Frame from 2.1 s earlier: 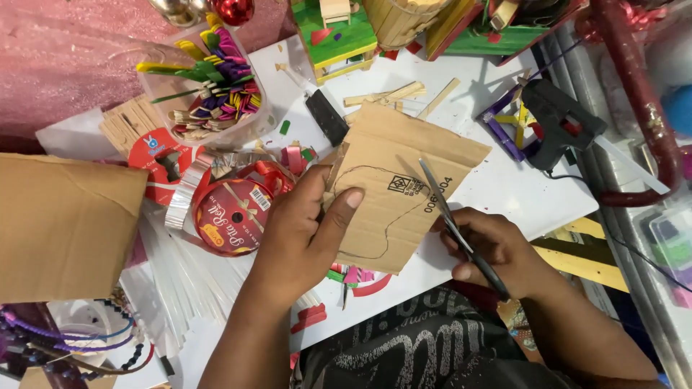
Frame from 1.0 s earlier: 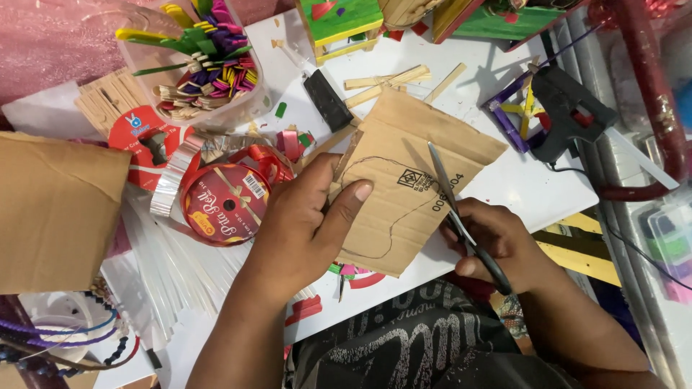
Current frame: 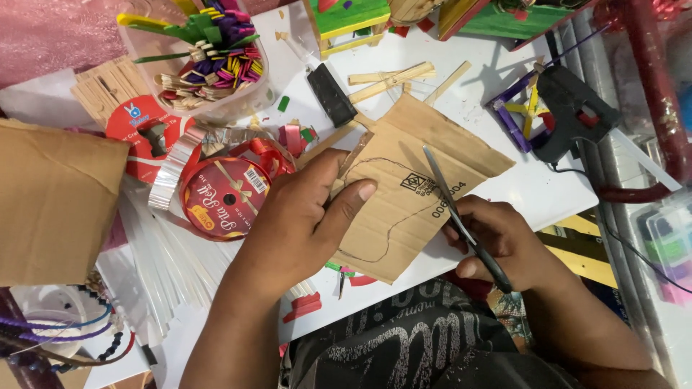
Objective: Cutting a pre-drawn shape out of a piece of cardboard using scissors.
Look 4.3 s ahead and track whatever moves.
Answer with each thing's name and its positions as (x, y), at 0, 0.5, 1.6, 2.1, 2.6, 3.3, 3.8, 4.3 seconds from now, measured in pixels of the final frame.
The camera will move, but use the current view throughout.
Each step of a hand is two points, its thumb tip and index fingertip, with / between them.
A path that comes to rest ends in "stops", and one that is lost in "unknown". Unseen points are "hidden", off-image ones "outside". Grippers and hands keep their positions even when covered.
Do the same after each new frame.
black-handled scissors: (457, 221) (455, 218) (457, 219) (454, 218) (454, 219) (450, 217) (449, 209) (450, 205)
cardboard piece with drawn outline: (404, 191) (403, 193) (407, 205) (402, 210) (399, 217) (397, 217) (399, 209) (400, 206)
left hand: (365, 185)/(368, 152) (367, 185)/(368, 161) (377, 189)/(375, 177) (374, 190)/(344, 200) (379, 192)/(337, 200) (386, 191)/(355, 195) (394, 182)/(365, 185) (393, 179)/(359, 182)
right hand: (463, 272)/(441, 229) (458, 267)/(437, 223) (466, 270)/(443, 223) (463, 271)/(441, 219) (464, 273)/(440, 228) (460, 274)/(445, 244) (454, 261)/(452, 241) (453, 259)/(453, 237)

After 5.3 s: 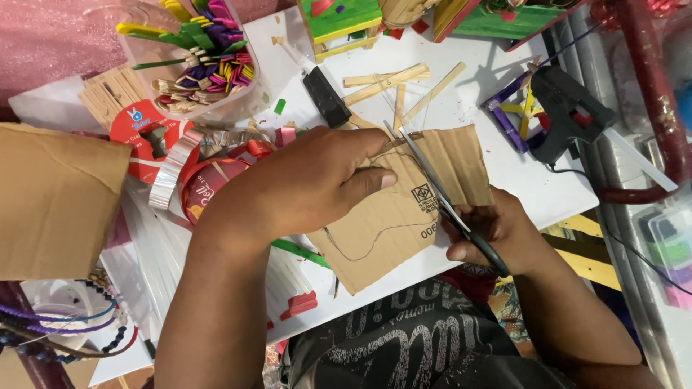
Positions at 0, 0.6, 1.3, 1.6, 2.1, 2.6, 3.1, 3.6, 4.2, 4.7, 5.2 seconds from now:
black-handled scissors: (446, 204) (447, 200) (447, 191) (446, 183) (494, 158) (559, 134) (459, 190) (455, 174) (451, 163) (456, 163) (459, 167)
cardboard piece with drawn outline: (387, 210) (391, 207) (388, 200) (388, 193) (395, 195) (431, 174) (355, 159) (367, 169) (361, 163) (361, 159) (364, 158)
left hand: (390, 176)/(355, 181) (397, 174)/(359, 177) (400, 163)/(362, 166) (403, 158)/(364, 159) (398, 158)/(415, 127) (392, 251)/(428, 203) (390, 192)/(354, 130) (399, 200)/(384, 145) (396, 190)/(392, 156) (393, 189)/(390, 150) (385, 193)/(388, 148)
right hand: (451, 255)/(446, 209) (449, 253)/(439, 183) (445, 233)/(440, 168) (445, 227)/(447, 184) (473, 212)/(453, 176) (500, 177)/(510, 133) (443, 247)/(429, 188) (445, 231)/(430, 181) (445, 221)/(430, 178) (450, 224)/(434, 183) (460, 233)/(442, 186)

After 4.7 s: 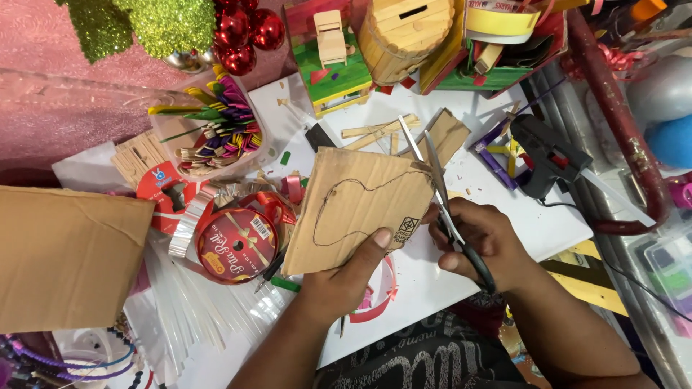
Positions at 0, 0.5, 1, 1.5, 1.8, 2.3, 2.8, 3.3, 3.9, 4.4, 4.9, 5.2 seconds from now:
black-handled scissors: (444, 205) (448, 208) (452, 214) (448, 222) (446, 232) (444, 237) (440, 240) stops
cardboard piece with drawn outline: (355, 207) (358, 207) (361, 206) (354, 189) (353, 196) (357, 201) (358, 206) (365, 214) (368, 217) (374, 221) stops
left hand: (385, 234)/(381, 198) (378, 238)/(379, 197) (381, 249)/(386, 211) (347, 202)/(338, 168) (348, 211)/(340, 182) (354, 210)/(354, 185) (355, 212)/(360, 191) (358, 218)/(365, 203) (361, 220)/(370, 204) (366, 219)/(374, 202) (369, 221)/(379, 205) (369, 221)/(379, 205)
right hand: (442, 263)/(426, 223) (452, 271)/(435, 225) (462, 277)/(441, 234) (450, 272)/(434, 232) (451, 284)/(429, 240) (454, 289)/(430, 247) (454, 290)/(430, 251) (453, 295)/(426, 254) (451, 295)/(426, 256) (451, 291)/(429, 258) (446, 292)/(428, 261) (440, 284)/(426, 261)

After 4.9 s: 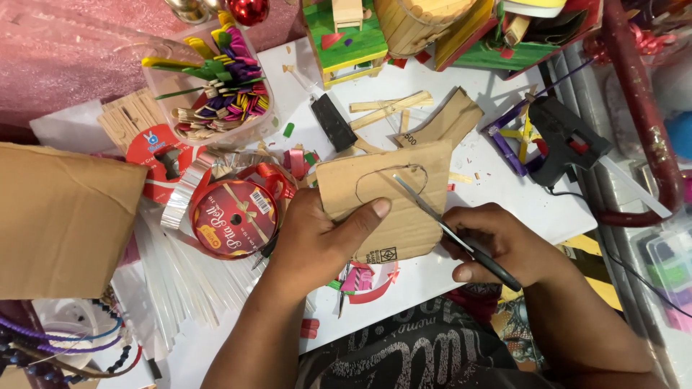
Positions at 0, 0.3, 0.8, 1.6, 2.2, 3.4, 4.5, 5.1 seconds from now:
black-handled scissors: (447, 229) (446, 226) (452, 229) (459, 230) (466, 233) (477, 224) (452, 216) (454, 216)
cardboard piece with drawn outline: (387, 201) (387, 200) (389, 203) (395, 202) (400, 199) (412, 191) (398, 214) (403, 217)
right hand: (454, 277)/(436, 246) (448, 269)/(434, 246) (453, 266)/(435, 241) (460, 270)/(444, 254) (454, 264)/(433, 235) (453, 243)/(446, 224) (449, 259)/(437, 234) (446, 252)/(438, 227)

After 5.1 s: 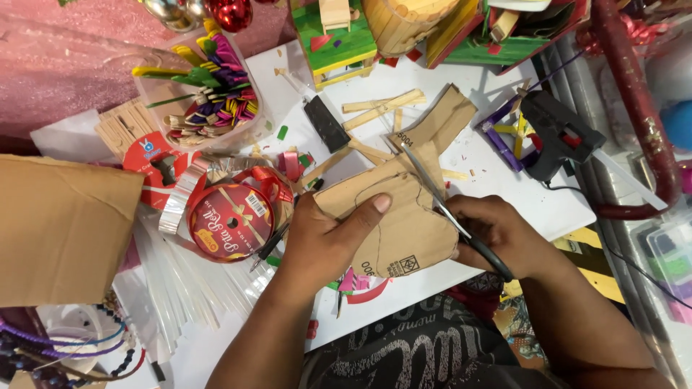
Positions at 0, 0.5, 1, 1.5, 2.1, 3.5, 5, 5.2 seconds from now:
black-handled scissors: (447, 213) (444, 214) (443, 215) (446, 216) (436, 205) (436, 196) (428, 211) (431, 208)
cardboard piece with drawn outline: (394, 215) (394, 223) (391, 230) (393, 237) (391, 241) (353, 167) (348, 174) (350, 172)
left hand: (383, 192)/(388, 179) (382, 202)/(390, 192) (385, 208)/(394, 200) (387, 215)/(394, 204) (391, 222)/(397, 207) (374, 206)/(333, 154) (378, 213)/(337, 161) (384, 213)/(336, 160)
right hand: (439, 249)/(431, 224) (440, 253)/(431, 229) (443, 253)/(435, 230) (446, 252)/(437, 224) (437, 238)/(429, 213) (418, 254)/(405, 202) (414, 260)/(402, 212) (423, 258)/(408, 212)

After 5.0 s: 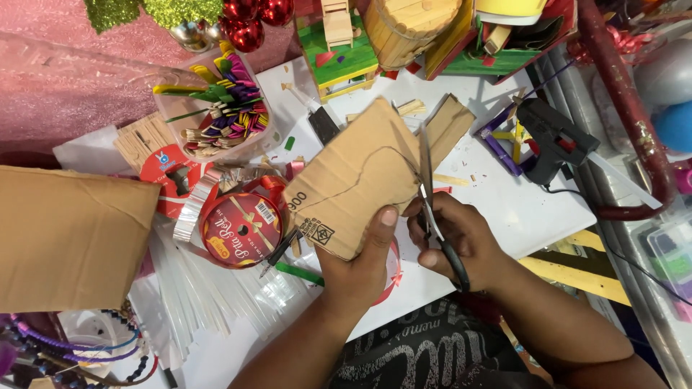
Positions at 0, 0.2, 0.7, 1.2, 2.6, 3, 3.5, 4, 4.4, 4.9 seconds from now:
black-handled scissors: (431, 214) (435, 211) (438, 208) (441, 205) (448, 201) (452, 198) (453, 195) (452, 191) (452, 187) (498, 166)
cardboard piece with drawn outline: (355, 178) (357, 177) (361, 176) (366, 175) (376, 179) (380, 179) (387, 183) (391, 182) (393, 182) (414, 195)
left hand: (384, 215)/(344, 167) (390, 215)/(343, 166) (392, 213)/(351, 162) (398, 211)/(372, 172) (410, 212)/(387, 177) (410, 212)/(388, 179) (416, 215)/(396, 191) (417, 212)/(396, 192) (417, 215)/(402, 191) (412, 227)/(405, 199)
right hand: (419, 261)/(406, 216) (428, 258)/(412, 215) (435, 257)/(418, 214) (441, 254)/(424, 213) (444, 246)/(432, 211) (448, 247)/(435, 209) (452, 248)/(440, 215) (445, 238)/(439, 209) (444, 231)/(436, 205) (471, 212)/(469, 170)

